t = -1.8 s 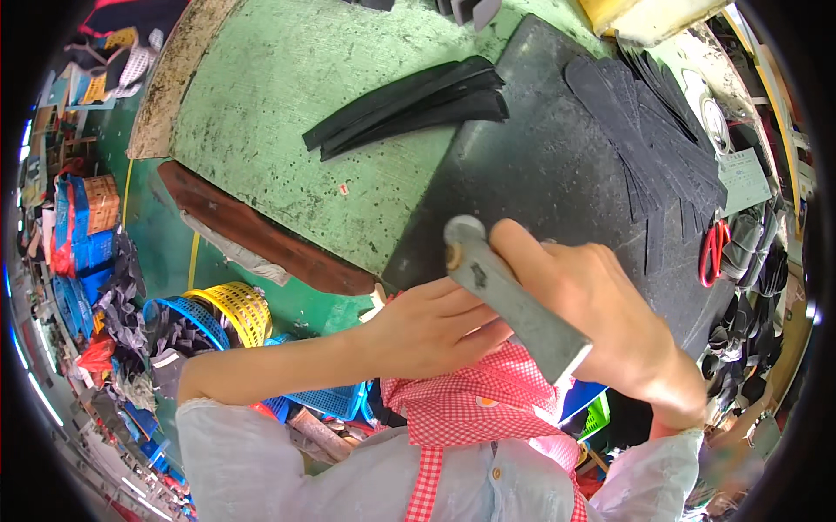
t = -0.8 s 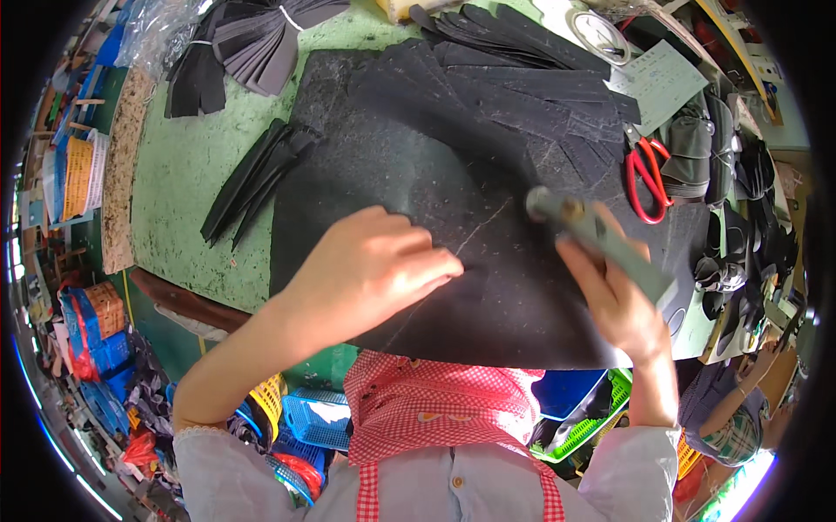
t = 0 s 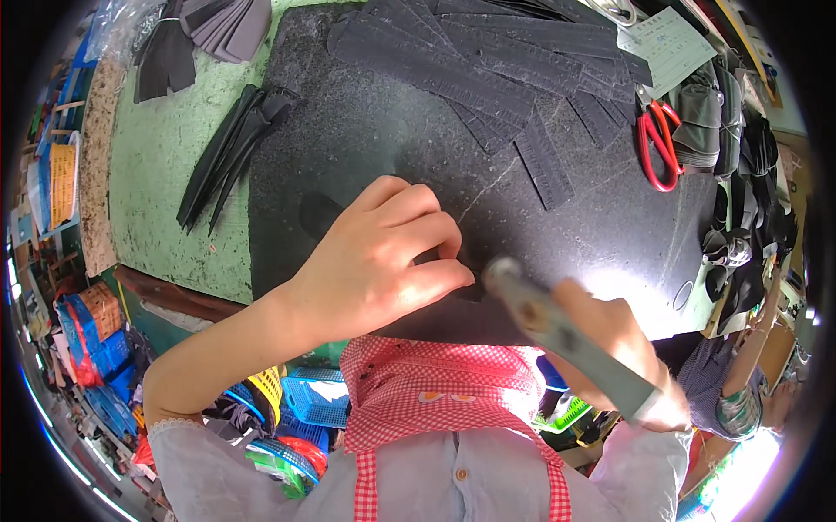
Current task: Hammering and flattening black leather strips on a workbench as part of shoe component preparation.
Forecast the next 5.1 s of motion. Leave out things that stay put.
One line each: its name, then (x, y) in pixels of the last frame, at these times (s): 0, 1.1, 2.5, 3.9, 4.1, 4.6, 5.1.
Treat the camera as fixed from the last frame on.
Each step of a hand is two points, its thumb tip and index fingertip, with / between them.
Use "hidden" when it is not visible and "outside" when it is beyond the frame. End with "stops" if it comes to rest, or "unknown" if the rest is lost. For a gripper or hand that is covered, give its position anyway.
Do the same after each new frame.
metal hammer: (570, 342) (513, 302) (404, 283) (519, 329) (533, 314) (509, 295) (477, 309)
black leather strip: (398, 254) (388, 261) (329, 244) (356, 308) (352, 309) stops
left hand: (439, 288)/(462, 279) (377, 262)/(388, 246) (308, 231)/(307, 221) (391, 258)/(403, 239) (388, 256)/(400, 248) (374, 256)/(389, 245) (371, 255)/(377, 240)
right hand: (541, 337)/(552, 319) (474, 304)/(495, 292) (370, 272)/(380, 241) (482, 332)/(496, 308) (486, 316)/(506, 301) (469, 304)/(482, 281) (446, 297)/(462, 278)

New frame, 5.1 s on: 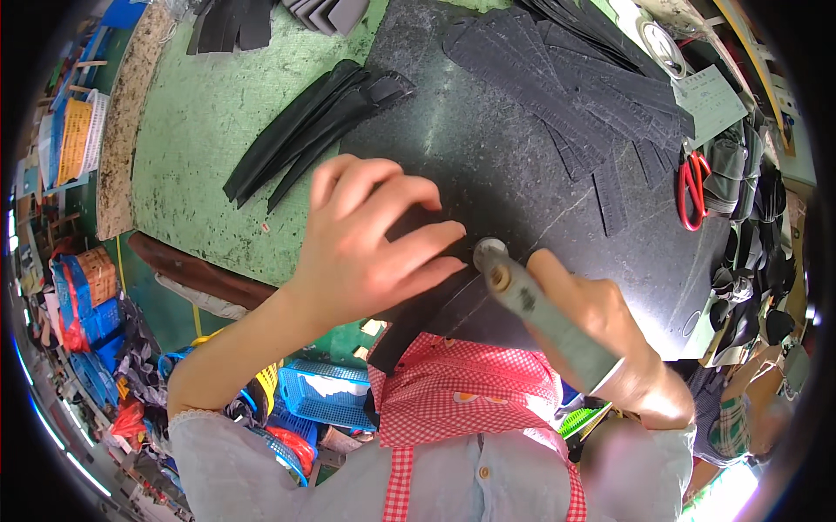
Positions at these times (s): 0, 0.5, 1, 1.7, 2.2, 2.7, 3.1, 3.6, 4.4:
metal hammer: (543, 316) (538, 314) (542, 295) (600, 300) (574, 327) (561, 327) (567, 330) (553, 324) (507, 334)
black leather strip: (415, 313) (410, 325) (414, 316) (432, 298) (466, 274) (467, 282) (465, 284) (463, 284) (434, 279)
left hand: (436, 259)/(451, 245) (436, 269)/(450, 258) (432, 278)/(440, 264) (457, 274)/(462, 264) (465, 288)/(488, 286) (435, 284)/(455, 272) (431, 280)/(449, 271) (425, 280)/(439, 264) (394, 273)/(410, 259)
right hand: (516, 304)/(531, 288) (519, 295)/(530, 275) (513, 297)/(532, 274) (558, 312)/(575, 299) (555, 322)/(570, 308) (534, 325)/(549, 305) (536, 324)/(546, 305) (523, 311)/(535, 291) (492, 322)/(505, 298)

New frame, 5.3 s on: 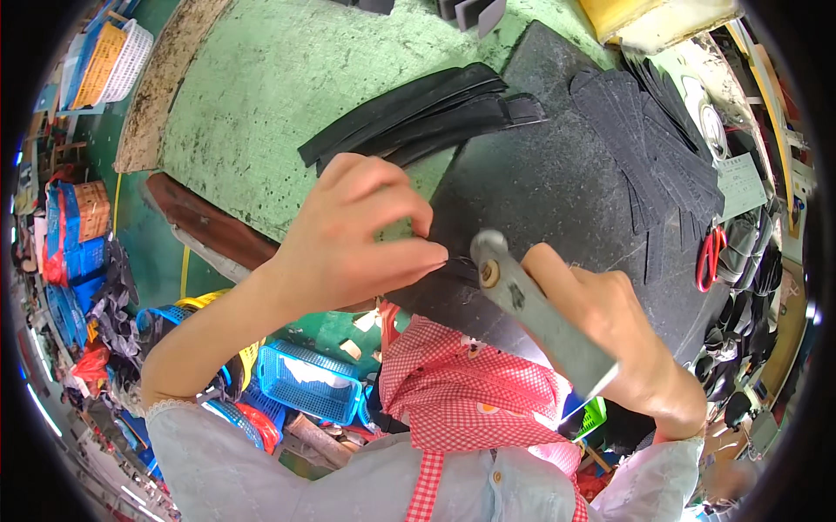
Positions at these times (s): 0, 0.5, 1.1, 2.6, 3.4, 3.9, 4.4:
metal hammer: (538, 317) (508, 266) (678, 280) (609, 358) (590, 337) (569, 323) (547, 303)
black leather strip: (457, 270) (462, 215) (466, 139) stops
black leather strip: hidden hidden (651, 188) (536, 272) (524, 267) (499, 249) (477, 237)
left hand: (412, 263)/(440, 253) (485, 326)/(513, 312) (626, 189)/(651, 176) (528, 289)/(557, 284) (493, 261)/(517, 252) (460, 244)/(486, 229) (443, 235)/(466, 220)
right hand: (507, 309)/(525, 290) (507, 286)/(512, 257) (657, 281)/(659, 264) (601, 345)/(615, 334) (575, 325)/(593, 310) (555, 309)/(567, 288) (532, 291)/(546, 265)

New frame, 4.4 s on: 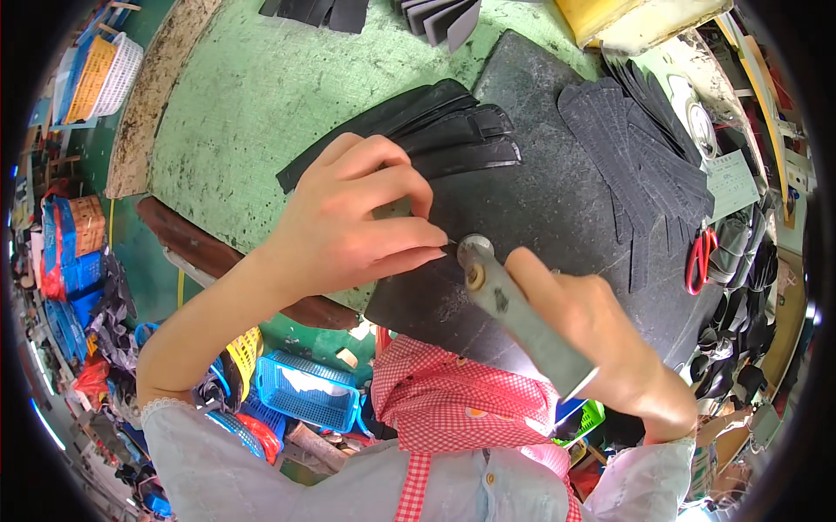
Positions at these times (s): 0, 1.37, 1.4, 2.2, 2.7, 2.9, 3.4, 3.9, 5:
metal hammer: (522, 318) (588, 371) (594, 369) (588, 346) (585, 352) (584, 354) (572, 348) (600, 326) (614, 365)
black leather strip: (452, 254) (467, 332) (467, 333) (460, 327) (456, 337) (457, 341) (466, 336) (475, 317) (506, 315)
left hand: (419, 253)/(439, 239) (507, 296)/(536, 287) (506, 298)/(535, 290) (496, 289)/(515, 280) (487, 298)/(507, 294) (486, 299)/(507, 294) (483, 302)/(497, 293) (475, 308)/(490, 305) (501, 311)/(515, 306)
right hand: (507, 306)/(520, 281) (563, 369)/(576, 354) (565, 366)/(581, 351) (557, 355)/(571, 334) (556, 338)/(571, 326) (558, 338)/(571, 324) (554, 335)/(566, 323) (561, 332)/(582, 319) (581, 372)/(600, 359)

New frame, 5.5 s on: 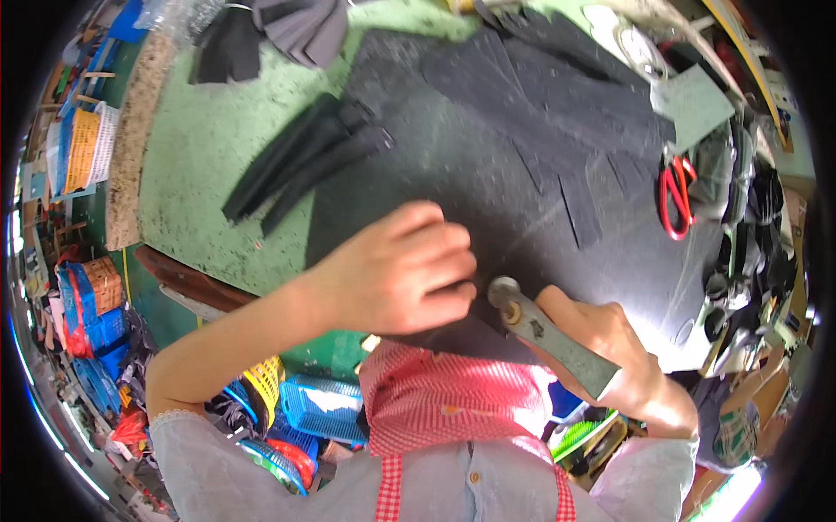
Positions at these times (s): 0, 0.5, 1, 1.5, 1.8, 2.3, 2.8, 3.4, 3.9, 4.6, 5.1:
metal hammer: (551, 339) (528, 317) (508, 304) (478, 299) (460, 306) (486, 236) (624, 245) (552, 354) (576, 336) (530, 334) (492, 330)
black leather strip: (475, 303) (451, 297) (423, 282) (398, 274) (390, 274) (426, 245) (355, 170) stops
black leather strip: hidden hidden hidden hidden hidden hidden (541, 135) (457, 272) (459, 279) (447, 290) (421, 288)
left hand: (448, 296)/(464, 292) (434, 290)/(443, 287) (401, 277)/(411, 265) (376, 274)/(380, 263) (368, 272)/(371, 260) (412, 277)/(424, 263) (543, 173)/(556, 158) (470, 294)/(493, 276) (463, 292)/(485, 283) (410, 291)/(431, 281) (380, 285)/(391, 276)
right hand: (534, 338)/(548, 324) (508, 335)/(529, 315) (485, 325)/(496, 299) (455, 318)/(466, 289) (438, 309)/(443, 281) (462, 258)/(456, 232) (596, 252)/(592, 227) (535, 353)/(546, 332) (544, 328)/(555, 314) (502, 328)/(519, 307) (465, 328)/(475, 302)

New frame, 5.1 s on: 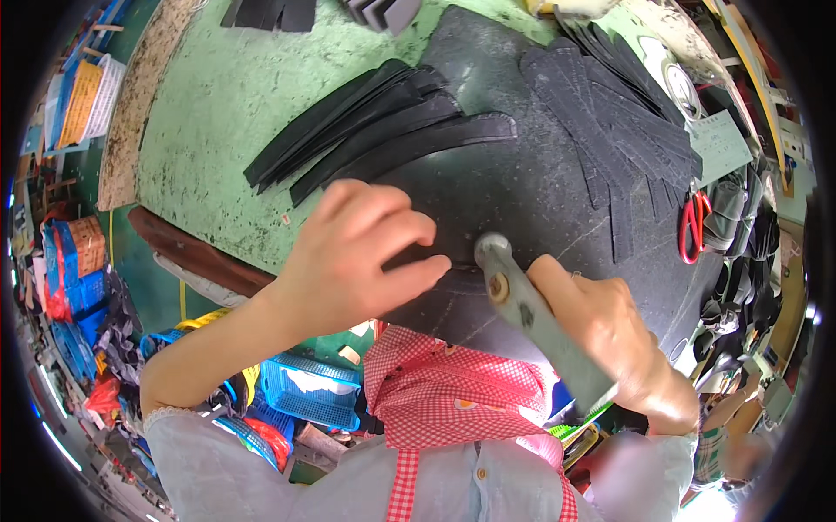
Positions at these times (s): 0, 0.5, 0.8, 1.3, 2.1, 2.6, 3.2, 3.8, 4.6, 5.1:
metal hammer: (541, 329) (508, 314) (481, 325) (437, 305) (560, 371) (563, 369) (595, 322) (595, 314) (578, 314) (608, 335)
black leather strip: (462, 279) (429, 273) (408, 275) (392, 286) (508, 276) (495, 327) (494, 326) (493, 325) (490, 328) (479, 302)
left hand: (414, 272)/(435, 264) (383, 268)/(401, 260) (366, 267)/(382, 256) (361, 282)/(361, 272) (479, 277)/(515, 245) (497, 277)/(537, 255) (494, 273)/(522, 269) (482, 275)/(497, 268) (478, 282)/(491, 273) (508, 279)/(517, 269)
right hand: (513, 325)/(526, 299) (480, 311)/(492, 287) (454, 307)/(468, 285) (407, 283)/(428, 266) (548, 370)/(556, 347) (546, 364)/(557, 346) (574, 317)/(587, 305) (569, 309)/(581, 293) (554, 308)/(565, 292) (579, 334)/(594, 315)

